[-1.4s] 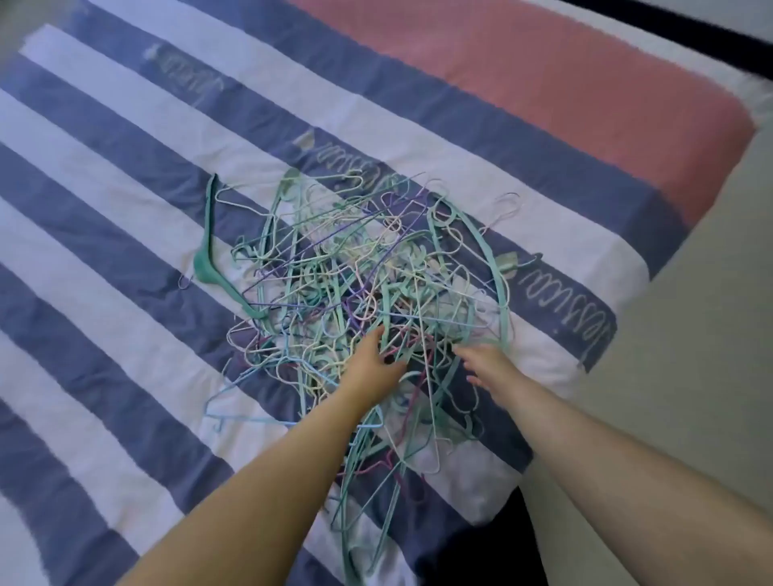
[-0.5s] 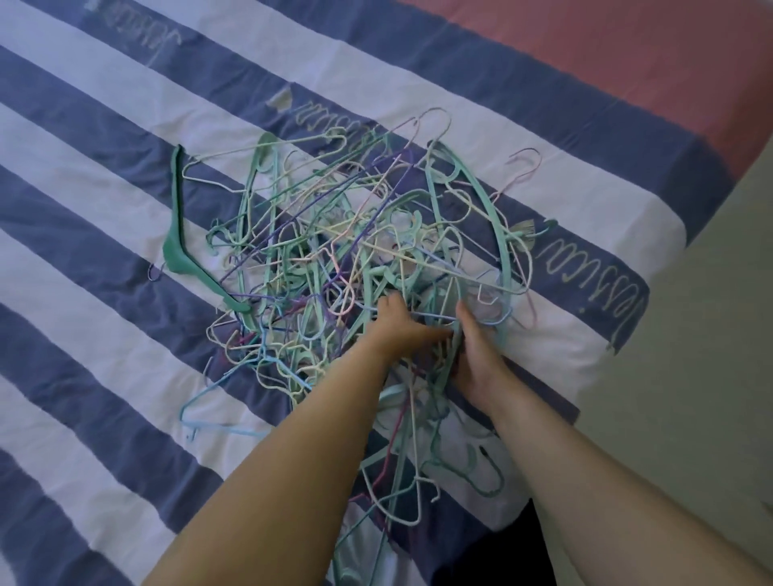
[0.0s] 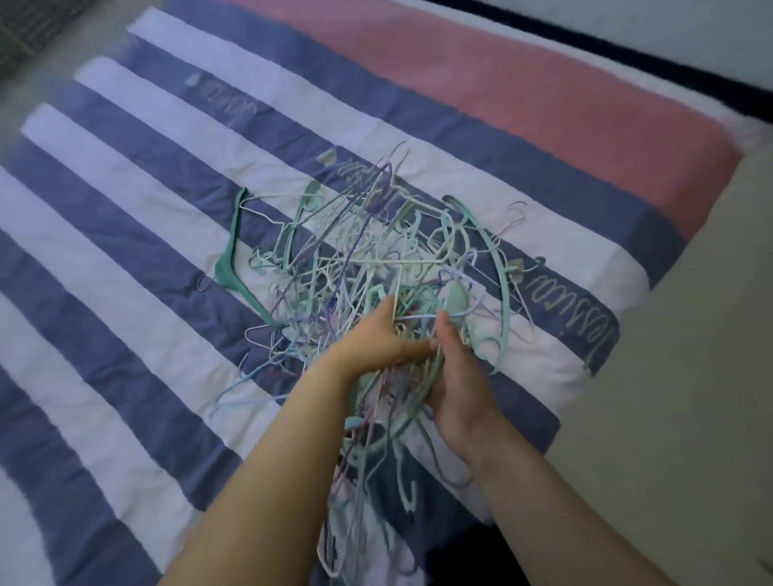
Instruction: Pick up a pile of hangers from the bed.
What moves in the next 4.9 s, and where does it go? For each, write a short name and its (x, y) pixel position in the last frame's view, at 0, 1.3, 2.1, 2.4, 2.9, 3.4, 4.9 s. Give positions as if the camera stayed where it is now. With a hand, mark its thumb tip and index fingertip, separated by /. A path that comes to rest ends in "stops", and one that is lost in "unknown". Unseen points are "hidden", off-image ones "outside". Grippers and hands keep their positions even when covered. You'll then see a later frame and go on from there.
bunch of colorful hangers: (380, 314) (211, 341) (229, 429) (236, 472) (154, 584) hidden hidden
left hand: (436, 342)/(414, 312) (62, 198)/(54, 264) (144, 378)/(174, 332) (160, 464)/(192, 414) outside unknown
right hand: (435, 313)/(415, 317) (373, 260)/(375, 288) (265, 282)/(271, 339) (304, 343)/(294, 384) (396, 437)/(382, 479) unknown

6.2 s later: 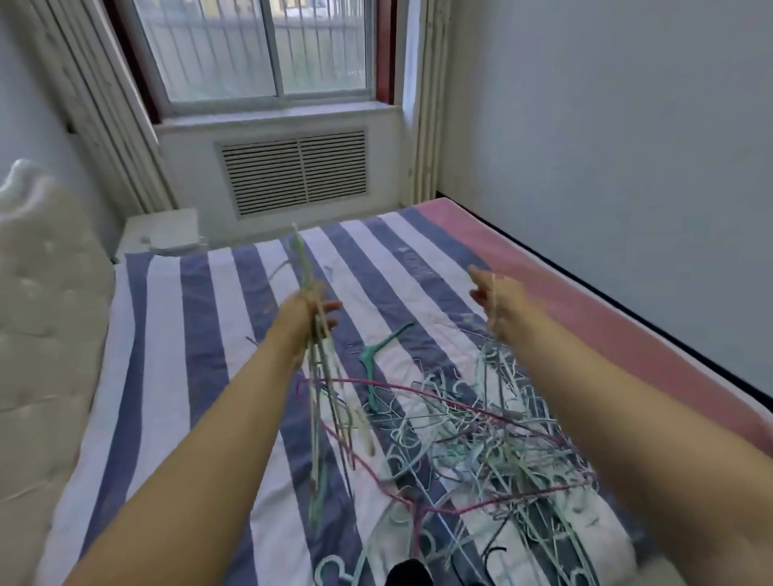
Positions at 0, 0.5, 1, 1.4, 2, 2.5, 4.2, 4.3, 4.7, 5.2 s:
bunch of colorful hangers: (362, 387) (439, 378) (468, 385) (472, 390) (462, 395) (415, 448) (303, 452) (302, 437) (316, 416) (331, 424)
left hand: (322, 281)/(326, 293) (437, 322)/(432, 311) (474, 323)/(448, 308) (478, 332)/(455, 335) (469, 345)/(449, 340) (369, 409)/(378, 411) (311, 413)/(328, 423) (307, 405)/(343, 412) unknown
right hand: (466, 270)/(466, 285) (427, 302)/(442, 278) (438, 299)/(452, 310) (442, 320)/(447, 333) (445, 341)/(440, 319) (432, 381)/(439, 377) (341, 461)/(353, 471) (342, 442)/(355, 455) (364, 424)/(379, 434) (359, 430)/(374, 483)

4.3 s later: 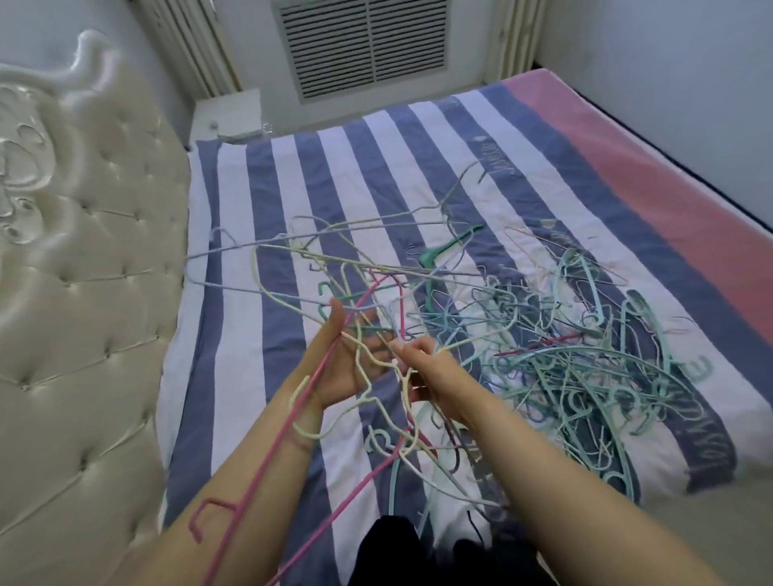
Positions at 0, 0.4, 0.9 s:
bunch of colorful hangers: (350, 332) (364, 314) (380, 323)
right hand: (390, 342)/(404, 355) (414, 327)/(430, 339) (407, 332)/(420, 385)

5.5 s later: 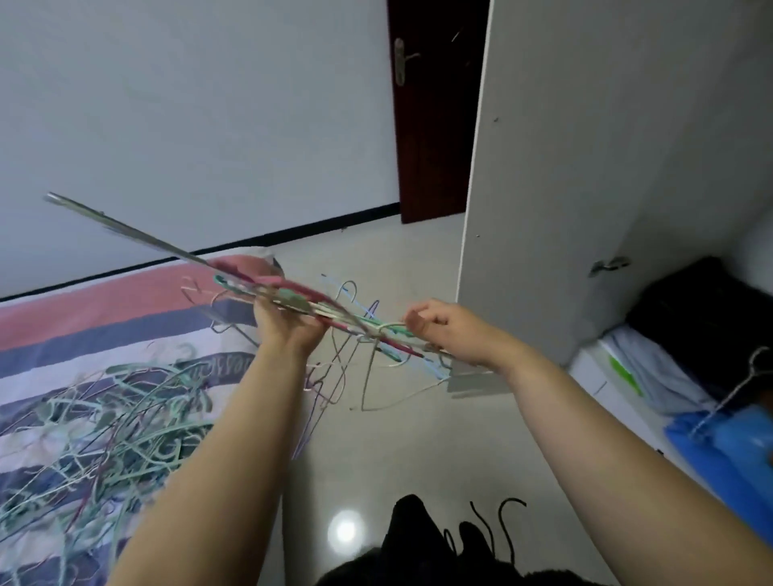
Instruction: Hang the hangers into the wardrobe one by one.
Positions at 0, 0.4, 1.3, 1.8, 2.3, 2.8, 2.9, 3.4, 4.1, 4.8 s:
bunch of colorful hangers: (308, 314) (384, 282) (413, 251) (460, 249) (484, 248) (480, 247) (484, 246) (492, 259) (492, 266) (495, 260)
white wire hanger: hidden hidden (458, 379) (531, 339) (659, 327) (695, 290) (689, 297) (703, 270) outside outside
left hand: (286, 278)/(296, 282) (379, 262)/(385, 281) (415, 228)/(421, 249) (450, 232)/(463, 248) (477, 233)/(492, 256) (476, 235)/(497, 242) (479, 234)/(508, 236) (485, 231)/(504, 256) (475, 229)/(468, 277) (491, 235)/(487, 288)
right hand: (395, 313)/(414, 351) (501, 283)/(496, 308) (522, 250)/(503, 256) (615, 317)/(596, 340) (689, 279)/(690, 289) (722, 224)/(724, 241) (703, 234)/(713, 249) (730, 206)/(743, 224) outside outside

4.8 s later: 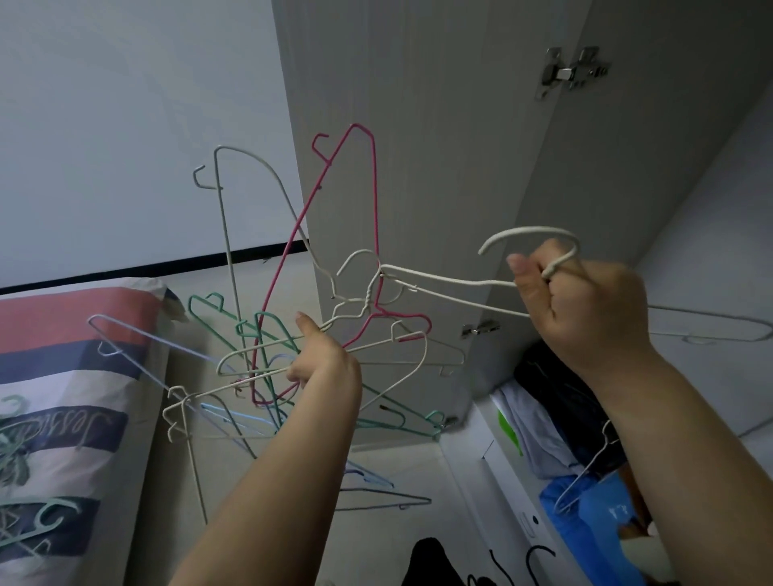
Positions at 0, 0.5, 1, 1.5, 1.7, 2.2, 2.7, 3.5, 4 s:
bunch of colorful hangers: (308, 338) (313, 343) (355, 366) (447, 370) (475, 350) (520, 322) (590, 287) (611, 269) (591, 298)
white wire hanger: (568, 302) (540, 282) (619, 351) (636, 435) (669, 435) outside outside outside outside
left hand: (294, 314)/(304, 367) (303, 327)/(307, 352) (348, 346)/(356, 356) (450, 345)/(458, 355) (488, 333)/(496, 340) (532, 317)/(551, 316) (609, 274)/(632, 277) (637, 258)/(661, 265) (617, 288)/(635, 296)
right hand: (528, 243)/(543, 277) (546, 211)/(549, 239) (612, 297)/(608, 266) (604, 391)/(607, 398) (635, 382)/(635, 387) outside outside outside outside

